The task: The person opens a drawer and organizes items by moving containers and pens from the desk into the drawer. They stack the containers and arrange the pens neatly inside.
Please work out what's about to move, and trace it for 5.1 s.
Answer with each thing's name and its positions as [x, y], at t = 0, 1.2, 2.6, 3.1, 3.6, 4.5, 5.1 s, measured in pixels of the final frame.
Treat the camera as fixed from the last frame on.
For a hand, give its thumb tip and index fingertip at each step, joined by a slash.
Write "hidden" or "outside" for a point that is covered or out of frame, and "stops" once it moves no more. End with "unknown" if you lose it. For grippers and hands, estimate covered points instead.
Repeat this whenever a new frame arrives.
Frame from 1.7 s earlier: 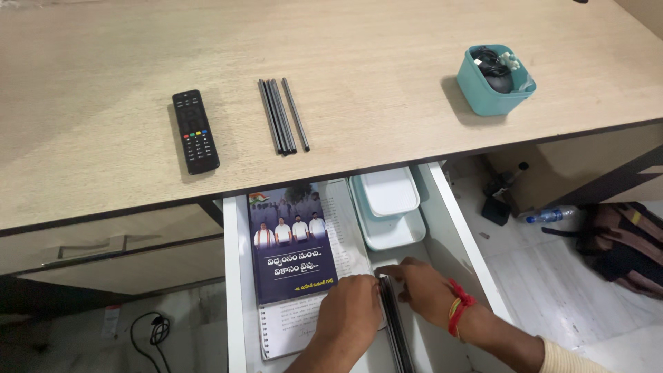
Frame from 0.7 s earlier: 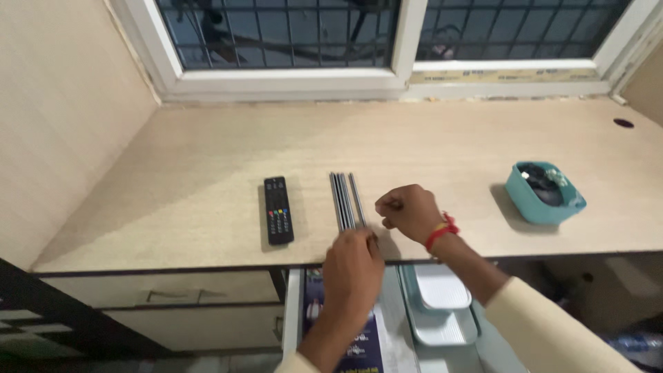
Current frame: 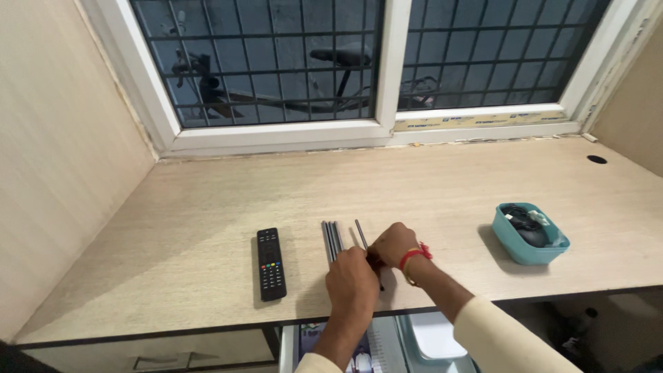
dark grey pen: [368, 250] outside hidden hidden hidden hidden hidden
dark grey pen: [341, 247] [341, 247] [341, 247] [365, 250] [422, 274] outside outside
left hand: [367, 261]/[366, 262] outside [358, 274]/[353, 280] [379, 270]/[371, 275] [426, 289]/[422, 296] [443, 359]/[440, 358] [444, 357]/[441, 358]
right hand: [369, 247]/[378, 251] outside [403, 313]/[397, 310] [402, 280]/[401, 280] [430, 255]/[423, 254] outside outside

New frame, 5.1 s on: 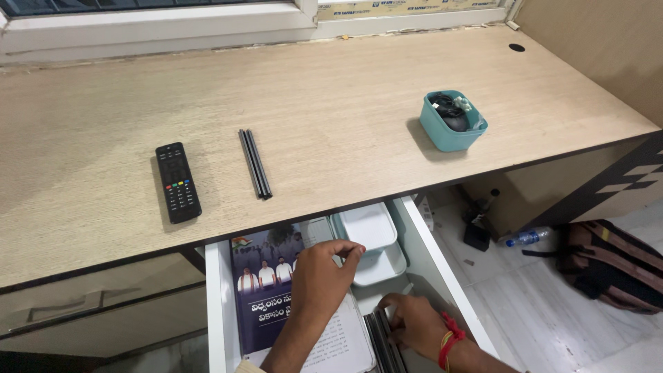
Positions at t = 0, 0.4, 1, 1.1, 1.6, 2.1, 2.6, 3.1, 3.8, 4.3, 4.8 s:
dark grey pen: [260, 164] [260, 164] [260, 164] [260, 164] [260, 164] [281, 159] [385, 223] [409, 307] hidden hidden hidden
left hand: [362, 249]/[360, 250] [362, 251]/[362, 251] [360, 248]/[359, 247] [351, 240]/[352, 240] [265, 168]/[260, 174] [278, 172]/[276, 175] [376, 241]/[379, 241] [363, 245]/[366, 244] [360, 239]/[359, 238] stops
right hand: [391, 339]/[381, 313] [393, 340]/[383, 312] [386, 319]/[382, 304] [376, 311]/[375, 299] [335, 263]/[338, 258] [342, 257]/[345, 254] [398, 207]/[388, 202] [411, 301]/[408, 294] [407, 337]/[405, 335] stops

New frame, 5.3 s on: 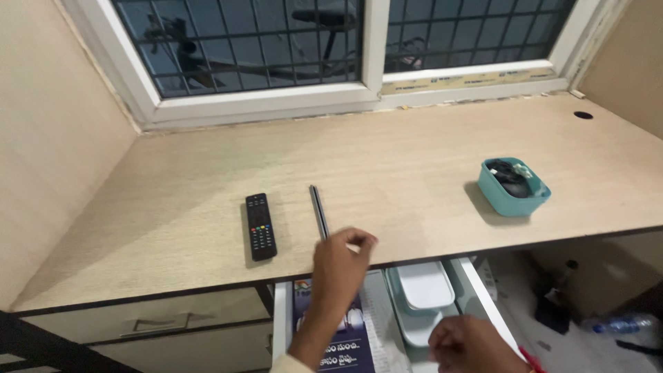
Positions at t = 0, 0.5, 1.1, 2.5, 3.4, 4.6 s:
dark grey pen: [322, 217] [317, 200] [365, 211] outside outside hidden
dark grey pen: [318, 218] [318, 218] [318, 218] [318, 218] [318, 218] [301, 218]
left hand: [371, 240]/[371, 241] [334, 220]/[323, 223] [365, 219]/[361, 226] [419, 298]/[425, 303] [421, 302]/[427, 305] [315, 211]/[308, 213]
right hand: [435, 358]/[437, 351] [393, 310]/[400, 312] [407, 305]/[412, 307] outside outside [332, 220]/[331, 215]

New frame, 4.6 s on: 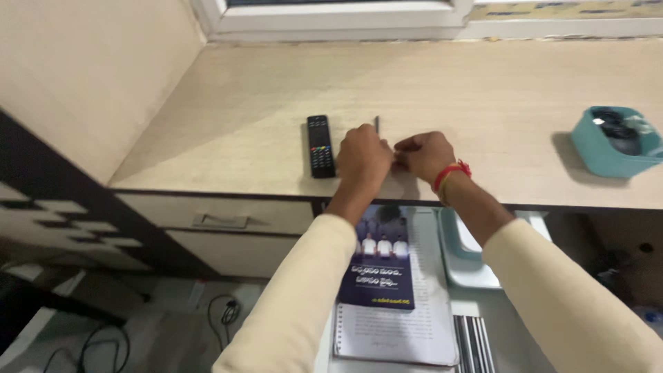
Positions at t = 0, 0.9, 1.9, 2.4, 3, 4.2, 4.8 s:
dark grey pen: [377, 141] [391, 153] [475, 189] [500, 247] [503, 252] [506, 325] [495, 344]
left hand: [385, 141]/[376, 143] [395, 154]/[389, 158] [462, 207]/[470, 200] [484, 262]/[495, 261] [485, 268]/[492, 262] [484, 278]/[484, 273] [482, 274]/[482, 273]
right hand: [398, 155]/[397, 149] [399, 155]/[392, 154] [480, 185]/[475, 173] [502, 235]/[518, 198] [508, 245]/[528, 202] [504, 332]/[499, 289] [495, 348]/[493, 316]

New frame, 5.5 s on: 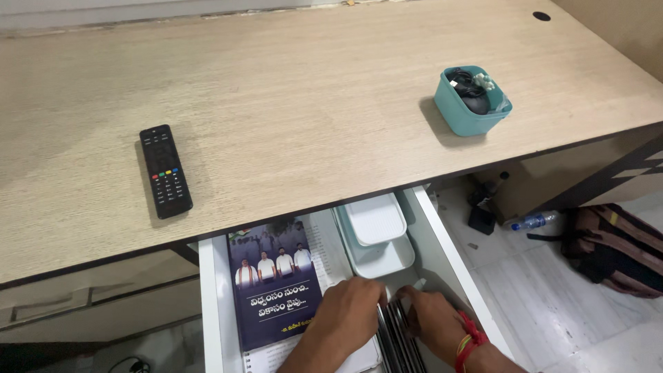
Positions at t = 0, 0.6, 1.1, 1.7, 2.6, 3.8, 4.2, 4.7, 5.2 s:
teal tub holding a mouse and cable: [471, 102] [471, 102] [471, 102] [471, 102] [471, 102] [463, 104] [417, 104] [324, 115] [319, 115]
left hand: [369, 306]/[379, 303] [369, 309]/[375, 307] [371, 310]/[378, 307] [371, 313]/[377, 309] [386, 295]/[387, 288] [460, 96]/[450, 108] [409, 97]/[407, 113] [305, 110]/[306, 119] [305, 169]/[308, 183]
right hand: [411, 327]/[399, 298] [411, 319]/[389, 300] [411, 316]/[389, 299] [411, 315]/[388, 301] [405, 301]/[392, 284] [492, 99]/[484, 101] [447, 101]/[440, 101] [351, 111]/[348, 109] [390, 163]/[391, 167]

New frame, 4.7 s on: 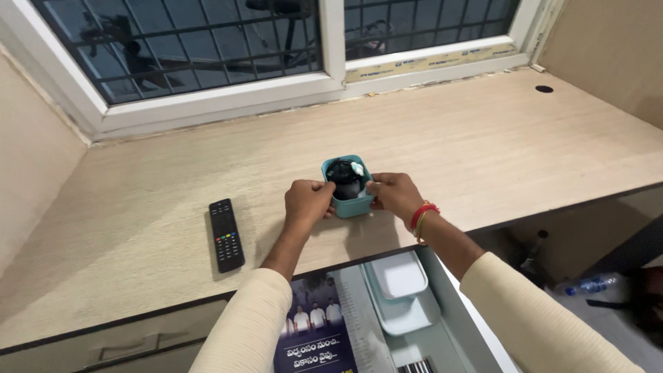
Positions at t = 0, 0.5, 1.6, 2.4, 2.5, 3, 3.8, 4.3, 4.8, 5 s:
small teal box with white lid: [399, 277] [399, 277] [402, 284] [404, 287] [406, 285] [405, 282] outside outside outside outside
left hand: [332, 184]/[333, 190] [331, 229]/[334, 240] [386, 303]/[382, 307] [373, 293]/[367, 281] [374, 292]/[369, 285] [376, 267]/[374, 274] outside outside outside outside
right hand: [369, 182]/[368, 180] [401, 223]/[403, 226] [431, 299]/[430, 296] [436, 301]/[434, 301] [441, 292]/[430, 288] [435, 300]/[451, 309] [417, 347]/[399, 344] outside outside outside

